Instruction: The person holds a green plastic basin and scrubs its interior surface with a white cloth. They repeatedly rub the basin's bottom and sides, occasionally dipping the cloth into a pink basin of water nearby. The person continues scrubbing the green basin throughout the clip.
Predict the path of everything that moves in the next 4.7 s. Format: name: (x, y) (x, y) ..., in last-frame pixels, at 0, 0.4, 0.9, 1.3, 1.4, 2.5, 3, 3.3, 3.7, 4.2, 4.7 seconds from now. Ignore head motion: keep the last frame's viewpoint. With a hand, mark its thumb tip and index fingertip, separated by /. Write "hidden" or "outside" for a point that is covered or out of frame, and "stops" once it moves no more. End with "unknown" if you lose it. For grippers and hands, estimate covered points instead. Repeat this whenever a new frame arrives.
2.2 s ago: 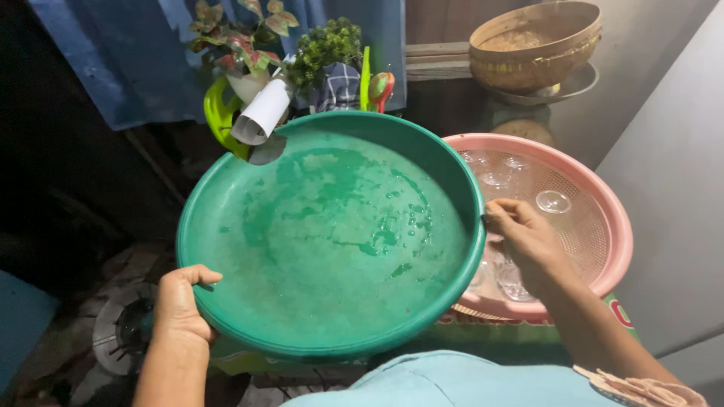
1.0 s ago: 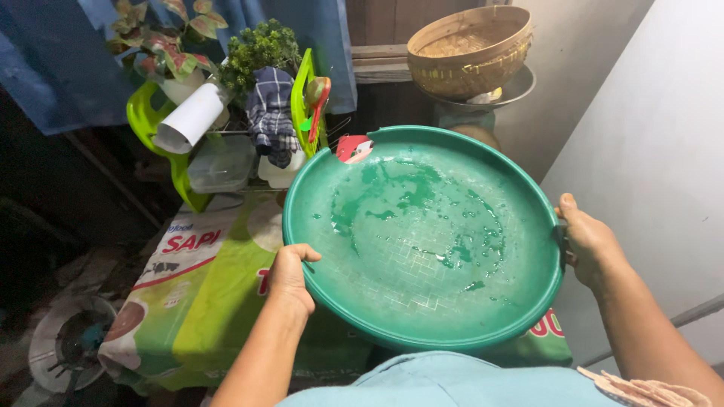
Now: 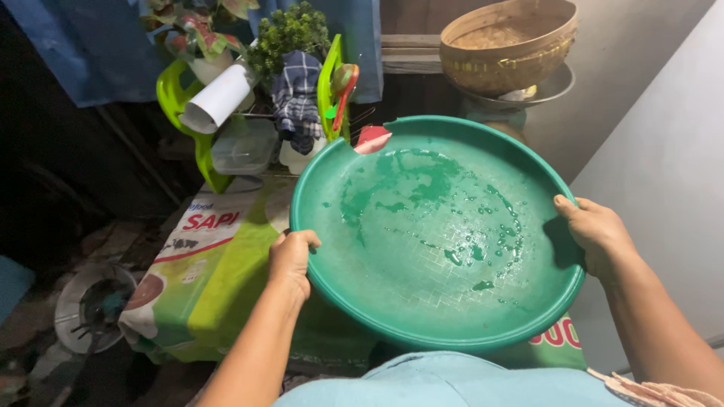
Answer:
green plastic basin: (438, 231) (354, 243) (268, 262) (279, 251) (280, 250) (252, 260) (243, 262) (237, 266) (243, 260) (256, 258) (250, 248)
pink plastic colander basin: (372, 145) (281, 161) (183, 192) (198, 184) (200, 183) (219, 176) stops
crumpled white tissue wad: hidden hidden (421, 238) (421, 238) (421, 238) (421, 238) (415, 231) (417, 212) (422, 165) (274, 170) (182, 216)
left hand: (316, 239)/(313, 233) (231, 260)/(229, 257) (138, 300)/(140, 295) (160, 272)/(161, 272) (161, 270)/(163, 269) (392, 261)/(391, 238) (399, 240)/(399, 219) (415, 250)/(416, 235) (413, 224)/(407, 204) (326, 222)/(318, 211) (295, 292)/(276, 258)
right hand: (559, 199)/(553, 207) (469, 198)/(470, 205) (373, 208)/(376, 214) (384, 202)/(387, 209) (387, 200)/(389, 208) (449, 296)/(451, 286) (415, 253)/(418, 236) (409, 270)/(403, 256) (424, 232)/(417, 224) (328, 227)/(322, 215) (320, 256)/(304, 243)

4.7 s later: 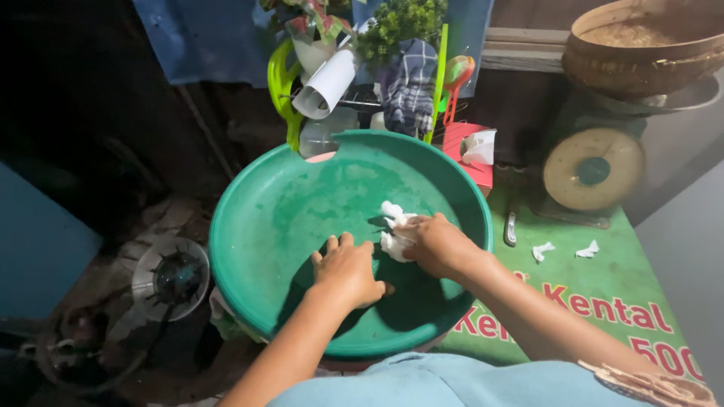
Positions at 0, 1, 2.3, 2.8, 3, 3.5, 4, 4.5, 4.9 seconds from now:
crumpled white tissue wad: (397, 232) (208, 257) (355, 217) (315, 245) (260, 248) (103, 269) outside (24, 278) (129, 253)
left hand: (388, 292)/(367, 253) (379, 300)/(352, 221) (384, 299)/(359, 237) (381, 299)/(357, 235) (377, 298)/(354, 234) (367, 298)/(351, 227) (335, 280)/(319, 217) (332, 288)/(309, 224) (333, 291)/(308, 223)
right hand: (409, 255)/(392, 240) (372, 282)/(372, 281) (399, 221)/(400, 215) (418, 252)/(418, 244) (409, 264)/(410, 251) (376, 270)/(379, 259) (353, 276)/(347, 235) (327, 265)/(321, 253) (351, 238)/(344, 228)

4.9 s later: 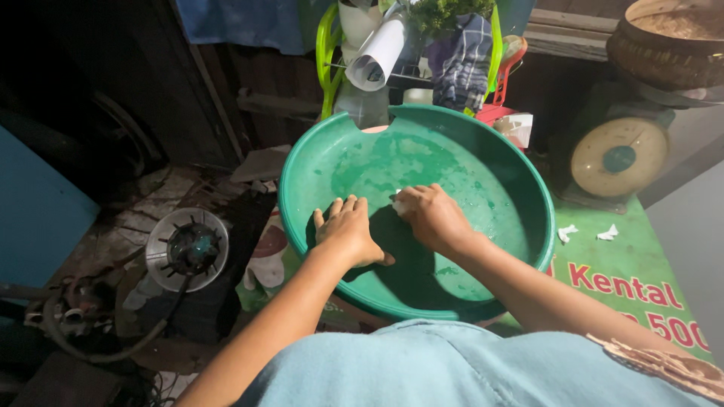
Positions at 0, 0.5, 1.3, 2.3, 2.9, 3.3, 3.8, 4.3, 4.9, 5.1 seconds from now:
green plastic basin: (416, 213) (417, 215) hidden (414, 216) (418, 221) (422, 222) (424, 224) stops
crumpled white tissue wad: (400, 202) (419, 190) (433, 168) (467, 169) (471, 177) (453, 167) (438, 153) (420, 145) (399, 167) (380, 166)
right hand: (405, 213)/(398, 203) (425, 199)/(419, 186) (433, 174)/(430, 161) (467, 177)/(467, 166) (472, 186)/(469, 174) (455, 175)/(452, 165) (441, 156)/(437, 148) (421, 150)/(417, 140) (403, 176)/(395, 164) (382, 172)/(376, 158)

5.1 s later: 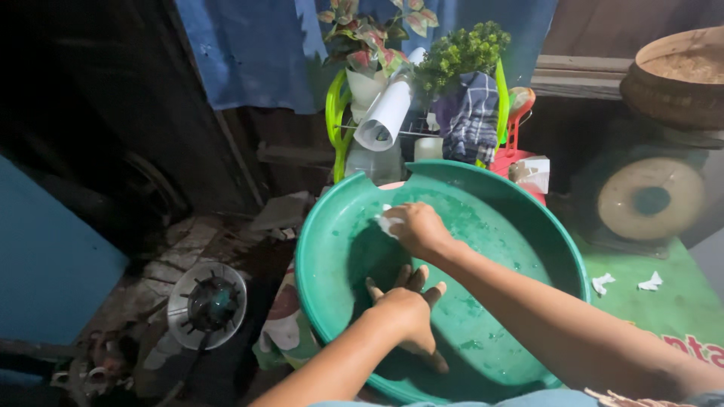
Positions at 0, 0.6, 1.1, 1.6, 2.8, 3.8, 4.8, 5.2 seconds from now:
green plastic basin: (442, 284) (432, 279) (431, 278) (428, 278) (423, 279) hidden (420, 276) (433, 272)
crumpled white tissue wad: (389, 223) (350, 222) (397, 203) (429, 200) (457, 216) (466, 252) (505, 264) (467, 270)
left hand: (440, 376)/(440, 282) (426, 372)/(435, 285) stops
right hand: (392, 229)/(386, 214) (359, 232)/(345, 215) (404, 210)/(394, 196) (435, 205)/(430, 193) (465, 226)/(452, 214) (474, 264)/(457, 251) (518, 271)/(497, 261) (478, 257)/(457, 250)

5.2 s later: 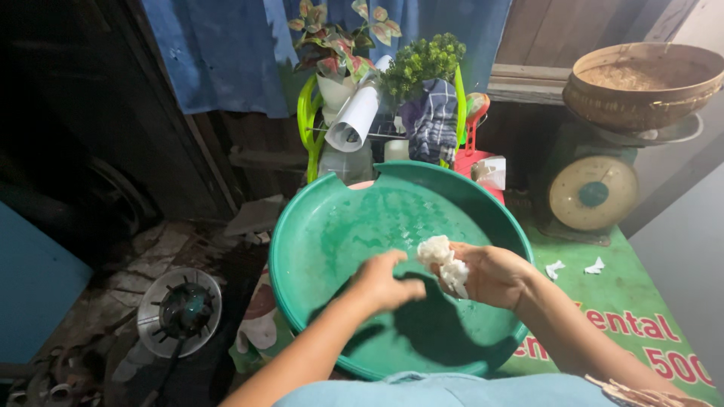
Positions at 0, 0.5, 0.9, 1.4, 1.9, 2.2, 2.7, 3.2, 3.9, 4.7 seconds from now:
green plastic basin: (400, 269) (400, 269) (400, 269) (400, 269) (401, 262) (396, 260) (391, 261) (385, 261) (386, 259) (393, 268)
crumpled white tissue wad: (442, 263) (431, 271) (426, 263) (428, 275) (422, 309) (429, 307) (424, 285) (380, 269) (439, 264) (413, 240)
left hand: (426, 293)/(405, 254) (417, 258)/(404, 255) (415, 240)/(423, 249) (413, 268)/(399, 253) (382, 332)/(381, 279) (380, 332)/(379, 276) (379, 334)/(372, 288) (378, 336)/(368, 284) (380, 335)/(372, 284) (390, 332)/(379, 273)
right hand: (452, 251)/(433, 246) (463, 258)/(447, 253) (438, 253)/(431, 243) (429, 280)/(424, 269) (429, 319)/(415, 302) (439, 314)/(423, 299) (433, 298)/(422, 281) (392, 273)/(376, 263) (443, 268)/(435, 254) (428, 239)/(414, 230)

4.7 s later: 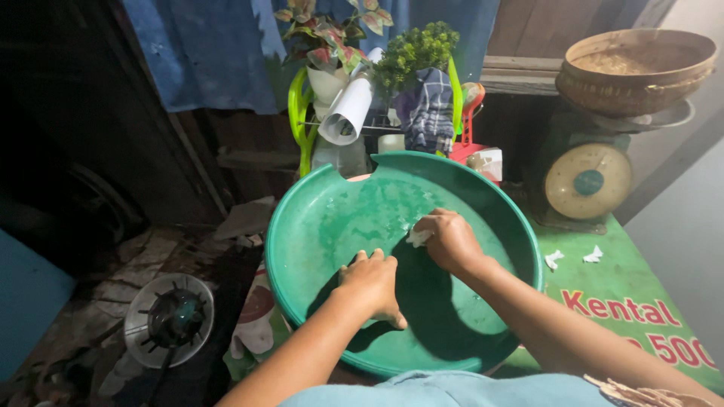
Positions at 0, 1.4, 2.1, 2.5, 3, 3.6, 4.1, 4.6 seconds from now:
crumpled white tissue wad: (419, 235) (404, 223) (454, 213) (459, 218) (468, 228) (462, 256) (439, 279) (422, 247)
right hand: (434, 233)/(420, 225) (412, 224)/(400, 215) (461, 210)/(453, 201) (473, 215)/(460, 206) (478, 233)/(466, 221) (472, 255)/(464, 244) (446, 282)/(434, 271) (430, 249)/(420, 240)

